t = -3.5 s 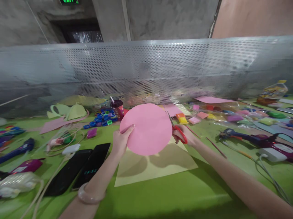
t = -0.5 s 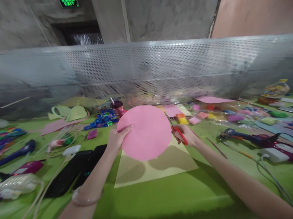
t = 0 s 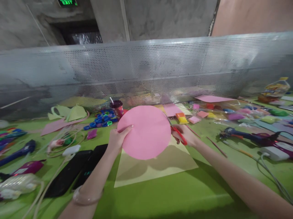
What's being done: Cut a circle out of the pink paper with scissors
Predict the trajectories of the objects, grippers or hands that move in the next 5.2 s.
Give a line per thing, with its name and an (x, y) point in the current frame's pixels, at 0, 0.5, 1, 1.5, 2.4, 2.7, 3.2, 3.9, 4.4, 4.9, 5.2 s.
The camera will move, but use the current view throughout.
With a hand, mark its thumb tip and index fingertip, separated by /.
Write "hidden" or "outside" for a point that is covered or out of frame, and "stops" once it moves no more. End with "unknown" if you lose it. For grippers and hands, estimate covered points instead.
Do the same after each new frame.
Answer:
pink paper circle: (145, 133) (146, 133) (144, 133) (144, 134) (145, 134) (145, 134) (150, 147) (149, 148) stops
left hand: (133, 127)/(131, 126) (134, 127)/(132, 127) (131, 127)/(129, 125) (133, 127)/(131, 125) (134, 127)/(131, 127) (134, 127)/(131, 126) (140, 133)/(139, 132) stops
right hand: (172, 133)/(173, 135) (173, 133)/(173, 135) (171, 133)/(174, 136) (172, 132)/(176, 135) (173, 133)/(175, 135) (173, 132)/(176, 135) (176, 135)/(175, 136) (176, 136)/(175, 137) (177, 137)/(177, 137) (177, 136)/(179, 137) (177, 136)/(180, 137)

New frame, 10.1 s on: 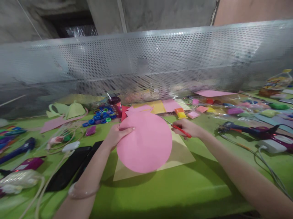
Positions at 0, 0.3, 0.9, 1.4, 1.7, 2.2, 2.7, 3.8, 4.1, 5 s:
pink paper circle: (145, 142) (144, 143) (147, 147) (144, 125) (142, 124) (144, 126) stops
red-handled scissors: (174, 126) (175, 125) (167, 125) (175, 116) (173, 119) (171, 123) stops
left hand: (135, 129)/(135, 125) (135, 130)/(135, 126) (139, 130)/(140, 128) (131, 121)/(131, 121) (128, 120)/(127, 119) (130, 121)/(130, 120) stops
right hand: (173, 130)/(180, 132) (172, 128)/(179, 130) (163, 130)/(168, 131) (169, 119)/(173, 123) (169, 123)/(172, 125) (168, 128)/(166, 129) stops

